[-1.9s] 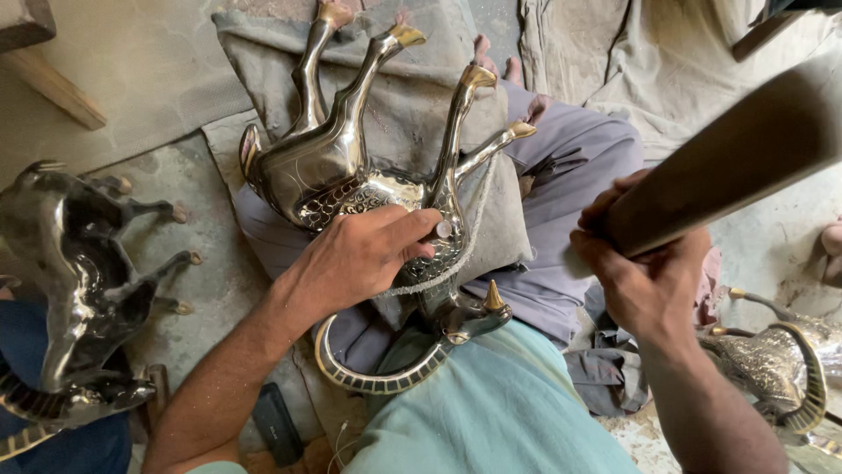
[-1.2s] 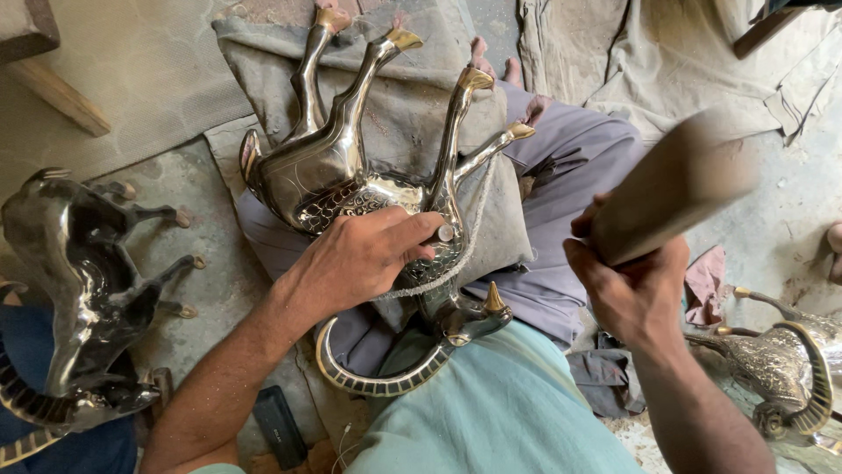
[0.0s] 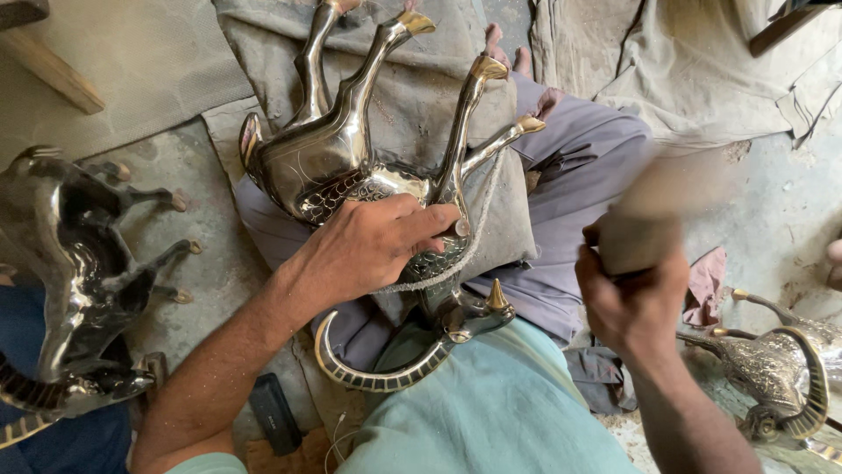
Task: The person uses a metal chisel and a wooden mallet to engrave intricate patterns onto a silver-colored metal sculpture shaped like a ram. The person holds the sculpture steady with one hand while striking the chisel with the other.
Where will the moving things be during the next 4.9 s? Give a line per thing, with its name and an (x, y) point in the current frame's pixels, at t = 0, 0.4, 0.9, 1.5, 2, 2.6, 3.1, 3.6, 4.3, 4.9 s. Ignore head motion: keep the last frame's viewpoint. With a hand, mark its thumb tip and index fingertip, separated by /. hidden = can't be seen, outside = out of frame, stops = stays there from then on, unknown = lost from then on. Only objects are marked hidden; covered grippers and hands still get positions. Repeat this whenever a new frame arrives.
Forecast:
wooden mallet: (645, 213) (564, 254) (708, 234) (574, 244) (574, 230) (580, 212) (575, 198) (616, 163) (580, 199) (587, 193)
metal chisel: (457, 229) (435, 214) (464, 232) (457, 229) (460, 221) (436, 223) (431, 221) (430, 224) (433, 227) (422, 219)
left hand: (440, 246)/(455, 209) (449, 235)/(444, 194) (444, 245)/(456, 217) (437, 242)/(456, 213) (432, 233)/(459, 199) (440, 253)/(436, 214) (435, 249)/(433, 214) (431, 248)/(433, 213) (433, 248)/(439, 217) (432, 243)/(424, 204)
right hand: (588, 254)/(615, 220) (571, 276)/(580, 234) (593, 255)/(637, 221) (598, 256)/(599, 226) (603, 260)/(602, 223) (610, 215)/(575, 169) (608, 211)/(585, 157) (583, 233)/(598, 166) (615, 216)/(595, 176) (620, 209)/(603, 164)

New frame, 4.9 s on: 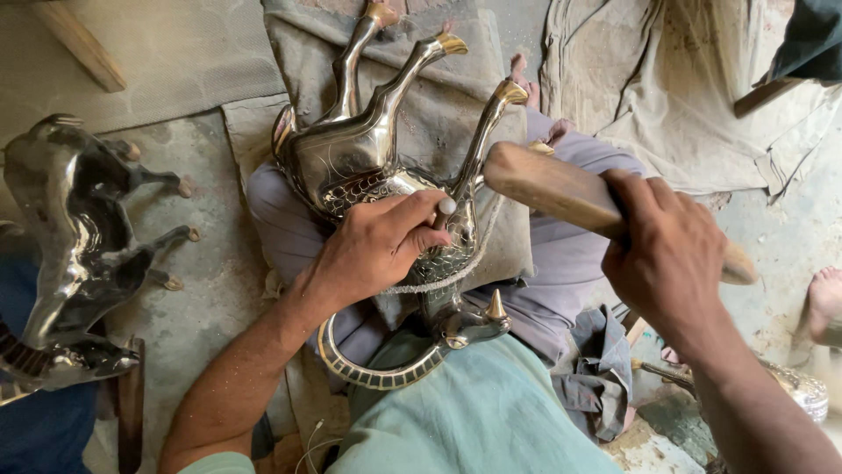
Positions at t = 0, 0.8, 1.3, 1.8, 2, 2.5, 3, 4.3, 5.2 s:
wooden mallet: (595, 204) (588, 208) (597, 191) (579, 205) (573, 199) (573, 146) (594, 204) (644, 204) (596, 201)
metal chisel: (442, 213) (445, 215) (447, 218) (452, 215) (424, 198) (432, 201) (381, 195) (444, 229) (445, 225)
left hand: (449, 238)/(447, 198) (450, 238)/(443, 211) (440, 238)/(455, 198) (439, 235)/(455, 198) (436, 219)/(426, 187) (447, 226)/(432, 195) (409, 216)/(393, 192) (447, 250)/(448, 214) (446, 248)/(447, 212)
right hand: (625, 222)/(613, 177) (622, 214)/(598, 174) (611, 203)/(606, 172) (602, 219)/(598, 181) (599, 220)/(586, 176) (608, 185)/(596, 123) (618, 228)/(627, 184) (599, 224)/(631, 194) (619, 198)/(624, 175)

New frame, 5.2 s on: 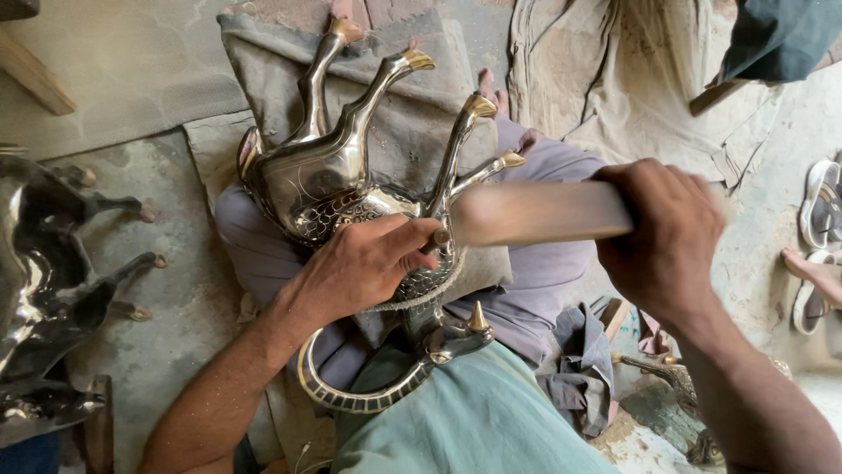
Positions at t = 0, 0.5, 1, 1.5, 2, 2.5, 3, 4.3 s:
wooden mallet: (579, 211) (582, 219) (592, 201) (610, 190) (580, 205) (560, 208) (636, 188) (585, 212)
metal chisel: (435, 241) (438, 240) (438, 232) (446, 238) (441, 240) (443, 241) (446, 240) (456, 226)
left hand: (437, 264)/(438, 228) (439, 263)/(439, 229) (441, 258)/(444, 225) (444, 262)/(446, 224) (429, 259)/(455, 226) (434, 259)/(456, 225) (436, 256)/(450, 221) (437, 244)/(463, 211)
right hand: (600, 207)/(604, 185) (599, 236)/(597, 197) (604, 214)/(616, 184) (578, 217)/(589, 184) (602, 202)/(606, 172) (592, 220)/(591, 192) (586, 210)/(600, 198) (597, 221)/(612, 187)

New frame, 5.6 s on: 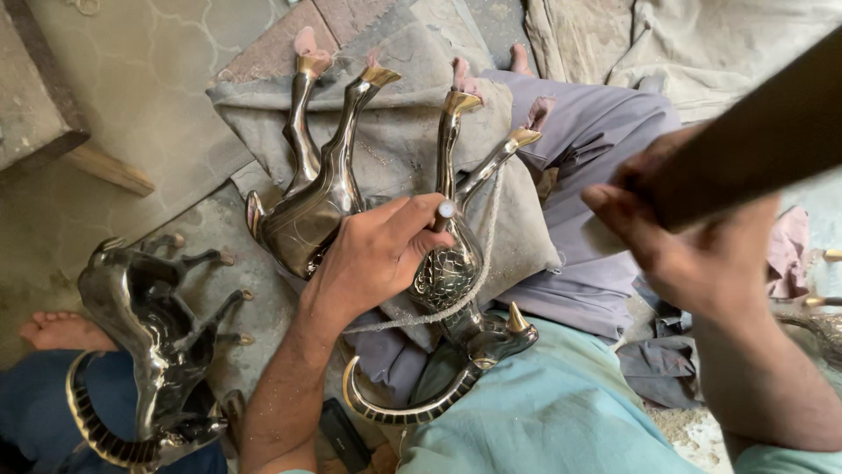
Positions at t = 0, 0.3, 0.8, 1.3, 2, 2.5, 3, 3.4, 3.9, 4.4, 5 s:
wooden mallet: (737, 151) (587, 175) (640, 117) (595, 200) (549, 101) (541, 133) (539, 130) (549, 109) (520, 124) (540, 138) (537, 123)
metal chisel: (442, 217) (436, 225) (439, 217) (425, 221) (398, 212) (400, 214) (401, 216) (392, 215) (403, 215) (404, 226) (410, 231)
left hand: (441, 235)/(440, 201) (432, 236)/(443, 195) (428, 238)/(439, 201) (426, 231)/(421, 203) (419, 230)/(389, 200) (423, 231)/(398, 216) (422, 232)/(395, 210) (413, 231)/(389, 207) (426, 235)/(400, 215) (425, 243)/(402, 224) (428, 248)/(406, 215)
right hand: (596, 204)/(616, 185) (618, 182)/(622, 146) (592, 194)/(621, 148) (630, 220)/(641, 194) (591, 187)/(578, 87) (604, 135)/(539, 96) (610, 136)/(559, 93) (615, 104)/(568, 55) (604, 120)/(546, 77) (606, 127)/(564, 107) (602, 160)/(580, 86)

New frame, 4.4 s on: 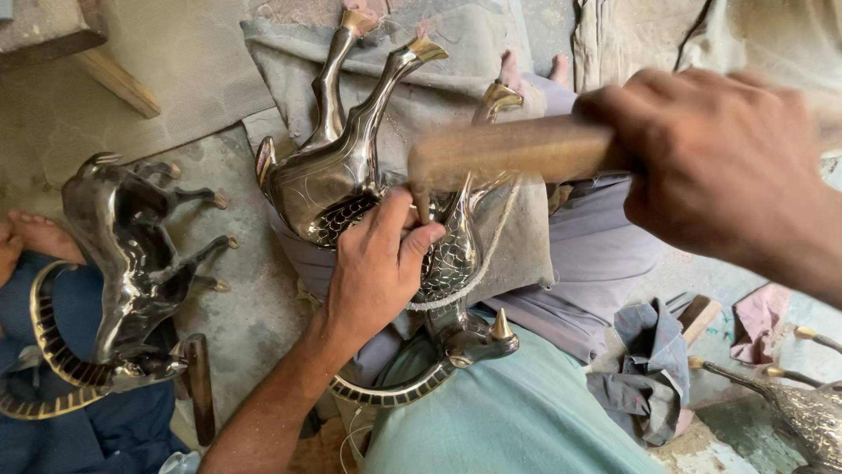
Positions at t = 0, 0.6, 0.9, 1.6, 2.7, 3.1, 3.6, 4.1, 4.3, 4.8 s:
wooden mallet: (579, 145) (584, 128) (586, 175) (560, 131) (549, 137) (562, 167) (551, 135) (539, 158) (526, 171) (540, 177)
metal chisel: (422, 204) (428, 211) (426, 217) (418, 213) (419, 221) (427, 228) (412, 225) (415, 240) stops
left hand: (440, 226)/(421, 202) (443, 232)/(428, 194) (443, 232)/(426, 193) (438, 233)/(417, 215) (441, 236)/(424, 224) (441, 240)/(425, 229) (438, 240)/(417, 223) (435, 248)/(418, 239) (437, 251)/(426, 240) (433, 250)/(420, 236)
right hand: (650, 149)/(611, 118) (641, 181)/(639, 100) (657, 185)/(623, 126) (634, 134)/(599, 88) (612, 171)/(597, 90) (626, 184)/(608, 129) (630, 144)/(599, 74) (619, 164)/(586, 101) (615, 174)/(586, 109) (620, 174)/(597, 124)

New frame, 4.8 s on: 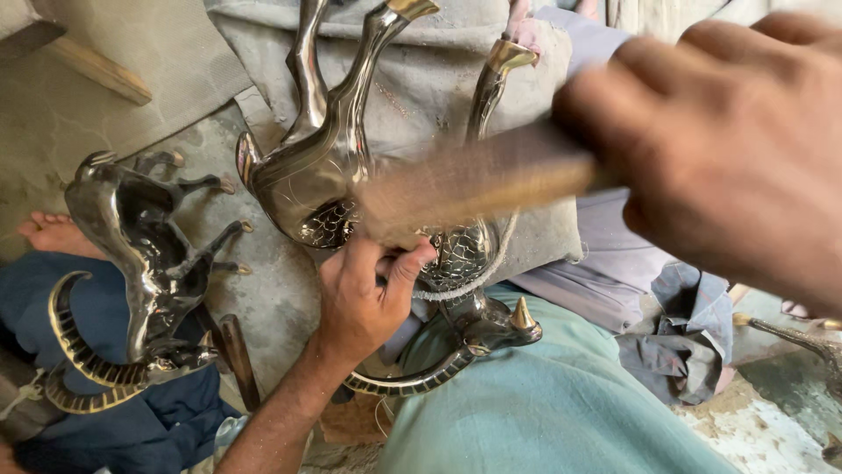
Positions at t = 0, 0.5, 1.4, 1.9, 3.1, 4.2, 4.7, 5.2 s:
wooden mallet: (533, 169) (526, 154) (576, 88) (477, 120) (522, 166) (662, 156) (688, 147) (554, 82)
metal chisel: (409, 242) (408, 239) (362, 237) (383, 232) hidden (255, 232) (312, 182) (356, 161)
left hand: (424, 250)/(409, 236) (427, 244)/(414, 232) (389, 241)/(363, 222) (411, 240)/(381, 225) (412, 249)/(383, 222) (287, 230)/(251, 205) (347, 187)/(302, 160) (383, 177)/(350, 145)
right hand: (626, 160)/(596, 105) (632, 177)/(600, 99) (643, 149)/(635, 71) (594, 127)/(536, 58) (610, 165)/(552, 107) (606, 225)/(636, 215) (613, 228)/(648, 195) (571, 148)/(602, 75)

